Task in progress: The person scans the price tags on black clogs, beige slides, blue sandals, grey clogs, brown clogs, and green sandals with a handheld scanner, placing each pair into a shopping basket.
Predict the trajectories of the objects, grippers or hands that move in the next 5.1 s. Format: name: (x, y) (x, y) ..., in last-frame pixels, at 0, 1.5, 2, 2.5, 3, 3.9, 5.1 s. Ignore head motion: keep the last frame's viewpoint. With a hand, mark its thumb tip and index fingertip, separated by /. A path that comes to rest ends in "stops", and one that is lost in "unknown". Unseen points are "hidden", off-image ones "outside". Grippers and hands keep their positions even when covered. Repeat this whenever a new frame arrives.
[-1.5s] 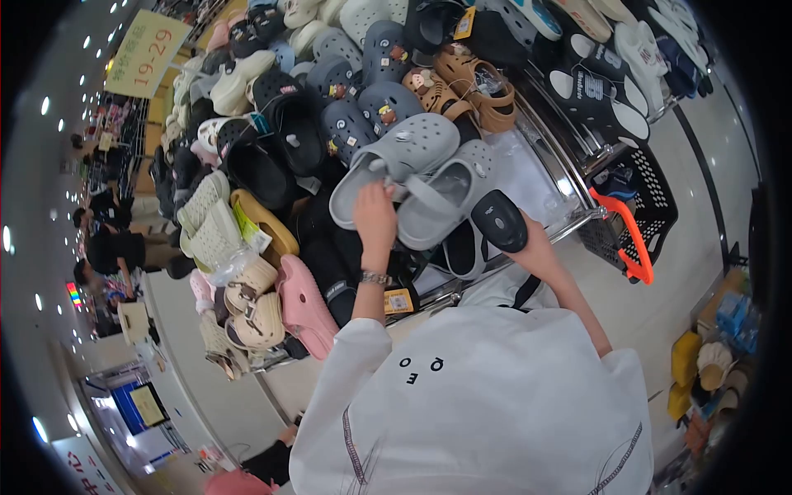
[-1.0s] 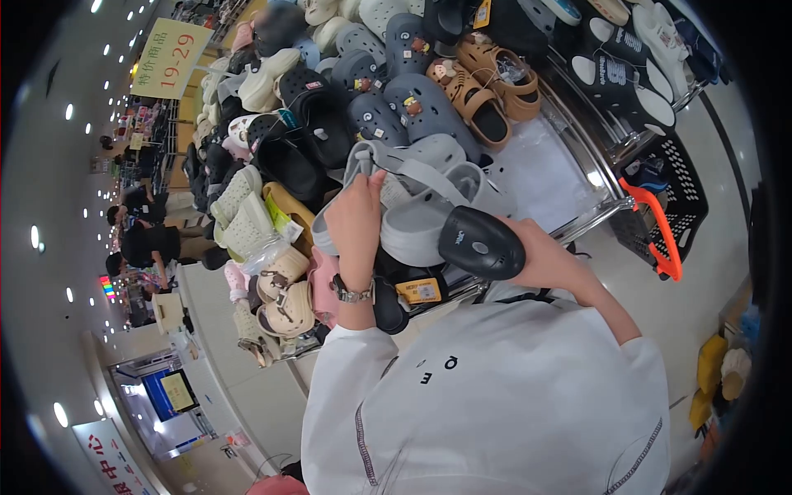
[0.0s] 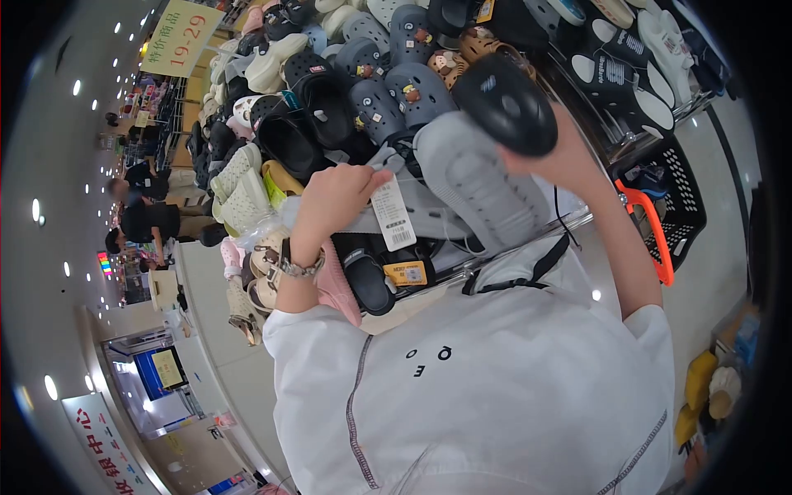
black handheld barcode scanner: (505, 105) (519, 194) (490, 232) (514, 210) (539, 179) (489, 225) (546, 239)
pair of light grey clogs: (452, 186) (434, 173) (444, 161) (424, 145) (389, 171) (444, 238) (462, 225)
left hand: (388, 175)/(363, 188) (417, 200)/(386, 200) (407, 187)/(378, 195) (382, 190)/(359, 193) (381, 244)/(360, 239) (428, 259)/(421, 265) (475, 258)/(457, 245)
right hand: (501, 159)/(503, 104) (505, 244)/(509, 214) (494, 273)/(486, 226) (500, 253)/(510, 209) (516, 214)/(521, 199) (480, 252)/(493, 220) (540, 263)/(546, 228)

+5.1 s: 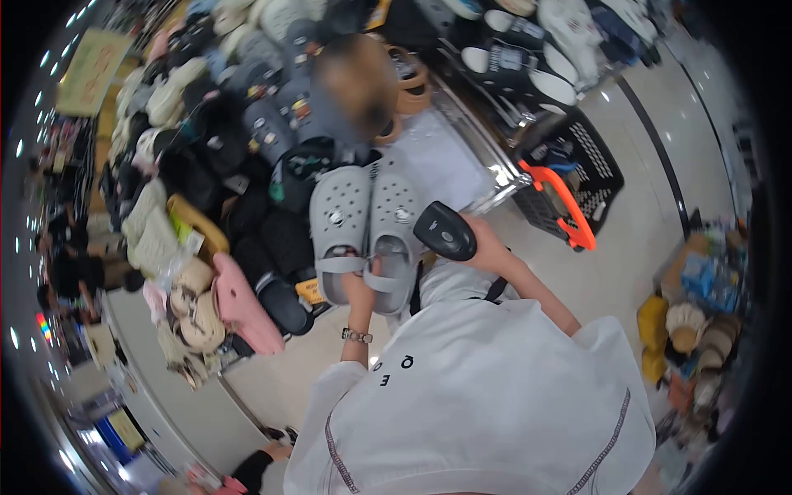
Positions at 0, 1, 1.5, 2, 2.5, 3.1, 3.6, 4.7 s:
black handheld barcode scanner: (445, 231) (653, 201) (677, 310) (678, 276) (578, 188) (548, 215) (544, 221) (523, 207)
pair of light grey clogs: (366, 231) (500, 139) (583, 166) (560, 181) stops
pair of brown cartoon clogs: (403, 89) (403, 89) (403, 89) (403, 89) (403, 89) (403, 89) (370, 78) (382, 94)
left hand: (380, 262)/(361, 253) (537, 160)/(520, 153) (614, 169)/(602, 162) (592, 195)/(591, 193) (469, 216)/(468, 206) (397, 114)/(381, 118) (395, 89)/(393, 100) (378, 116)/(385, 122)
right hand: (444, 256)/(444, 220) (638, 206)/(639, 198) (675, 302)/(672, 301) (676, 280)/(669, 275) (587, 208)/(569, 208) (543, 236)/(536, 232) (536, 238)/(532, 235) (517, 228)/(514, 225)

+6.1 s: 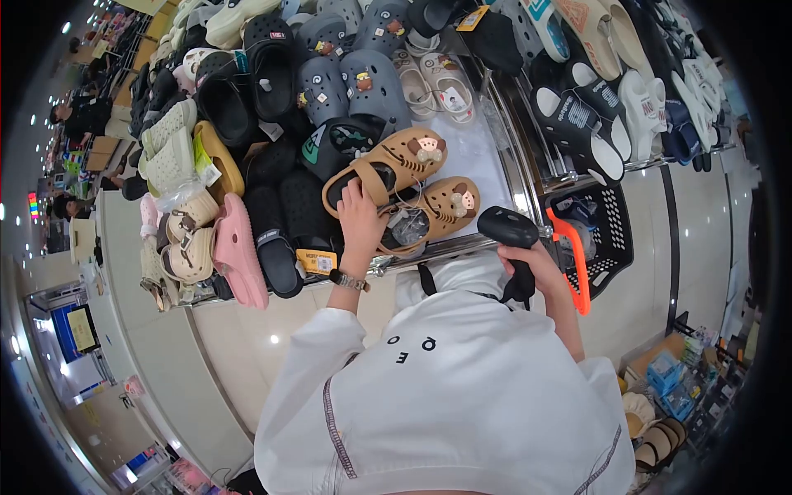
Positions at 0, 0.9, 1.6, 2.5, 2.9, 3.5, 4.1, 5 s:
black handheld barcode scanner: (507, 228) (556, 199) (519, 219) (440, 280) (444, 276) (393, 233) (393, 191) (387, 176)
pair of brown cartoon clogs: (406, 192) (418, 197) (371, 215) (352, 212) (365, 213) (372, 255) (395, 253) (400, 262)
left hand: (383, 212)/(369, 188) (389, 229)/(386, 205) (364, 237)/(374, 220) (359, 243)/(367, 229) (355, 259)/(364, 239) (344, 239)/(376, 222) (375, 231)/(396, 255) (405, 242)/(396, 225)
right hand: (502, 252)/(503, 248) (547, 220)/(541, 214) (512, 244)/(505, 233) (442, 328)/(437, 295) (440, 325)/(436, 280) (404, 273)/(392, 224) (400, 224)/(397, 196) (402, 210)/(403, 199)

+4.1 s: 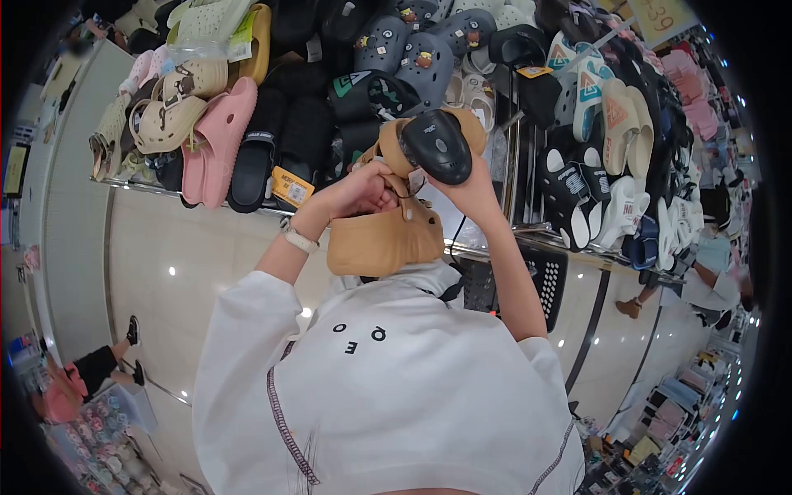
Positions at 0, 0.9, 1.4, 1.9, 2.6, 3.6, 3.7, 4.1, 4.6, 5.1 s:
black handheld barcode scanner: (437, 146) (434, 133) (483, 152) (473, 220) (516, 135) (485, 154) (494, 154) (487, 180) (429, 184) (441, 180)
pair of brown cartoon clogs: (398, 204) (396, 217) (402, 209) (410, 208) (407, 207) (396, 186) (393, 184) (387, 126) (370, 148) (381, 136)
left hand: (394, 174)/(400, 206) (421, 195)/(415, 178) (426, 175)/(415, 191) (425, 174)/(412, 193) (424, 190)/(423, 197) (393, 241)/(380, 233) (388, 242)/(376, 235) (360, 188)/(352, 186) (363, 195)/(351, 189) (378, 149)/(374, 136)
right hand: (427, 176)/(435, 153) (431, 167)/(433, 160) (466, 184)/(470, 175) (462, 252)/(467, 241) (489, 150)/(502, 150) (469, 178)/(469, 172) (472, 175)/(474, 169) (439, 190)/(460, 179) (404, 201)/(415, 195) (419, 198)/(424, 188)

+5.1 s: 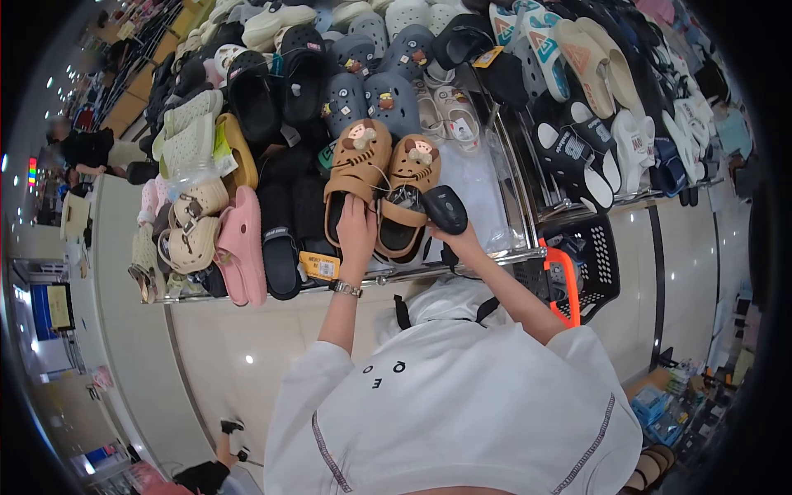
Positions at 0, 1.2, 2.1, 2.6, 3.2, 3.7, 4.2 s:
black handheld barcode scanner: (444, 209) (531, 251) (631, 404) (618, 342) (533, 291) (499, 269) (497, 263)
pair of brown cartoon clogs: (381, 186) (386, 177) (586, 263) (570, 262) stops
pair of black and green sandals: (329, 156) (329, 156) (329, 156) (329, 156) (329, 156) (364, 181) (367, 182)
left hand: (374, 208)/(366, 198) (406, 204)/(392, 194) (603, 269)/(596, 256) (577, 280)/(580, 276) (388, 230)/(374, 219) (348, 177)/(332, 188) (348, 172)/(329, 185)
right hand: (431, 234)/(432, 222) (522, 272)/(532, 251) (624, 394)/(625, 394) (605, 355)/(605, 353) (529, 320)/(525, 297) (494, 296)/(494, 275) (490, 286)/(494, 279)

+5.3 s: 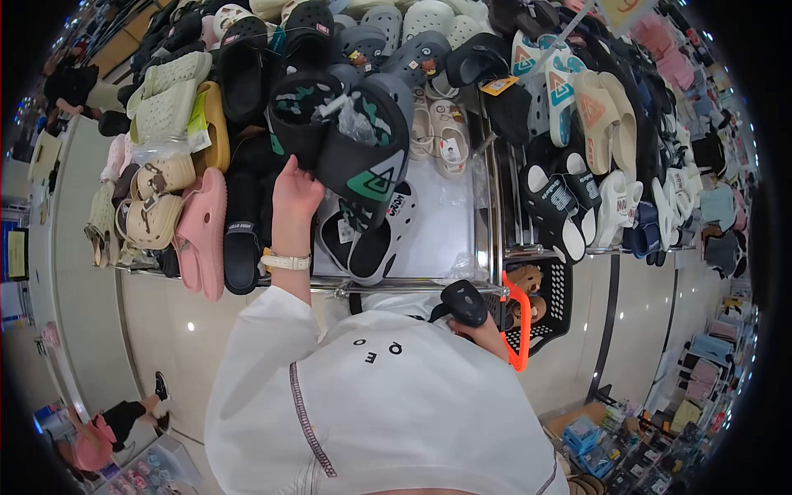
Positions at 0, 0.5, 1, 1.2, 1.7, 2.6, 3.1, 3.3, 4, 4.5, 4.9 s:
black handheld barcode scanner: (464, 303) (463, 302) (463, 299) (459, 294) (459, 294) (457, 289) (446, 280) (437, 274) (410, 268) (418, 273) (414, 273)
pair of black and green sandals: (343, 139) (366, 173) (373, 210) stops
left hand: (292, 154)/(309, 146) (323, 153)/(346, 141) (320, 225)/(324, 220) (321, 240)/(309, 229) (363, 254)/(360, 255) (372, 240)/(373, 235) (386, 252)/(382, 254) (379, 253)/(385, 257) (366, 252)/(376, 253) (368, 245)/(377, 242) (368, 247)/(374, 244)
right hand: (449, 327)/(455, 316) (451, 324)/(456, 320) (453, 322)/(458, 315) (449, 318)/(453, 311) (448, 318)/(452, 308) (446, 314)/(450, 304) (438, 308)/(443, 299) (433, 305)/(435, 295) (412, 297)/(415, 285) (420, 299)/(423, 285) (418, 301)/(420, 281)

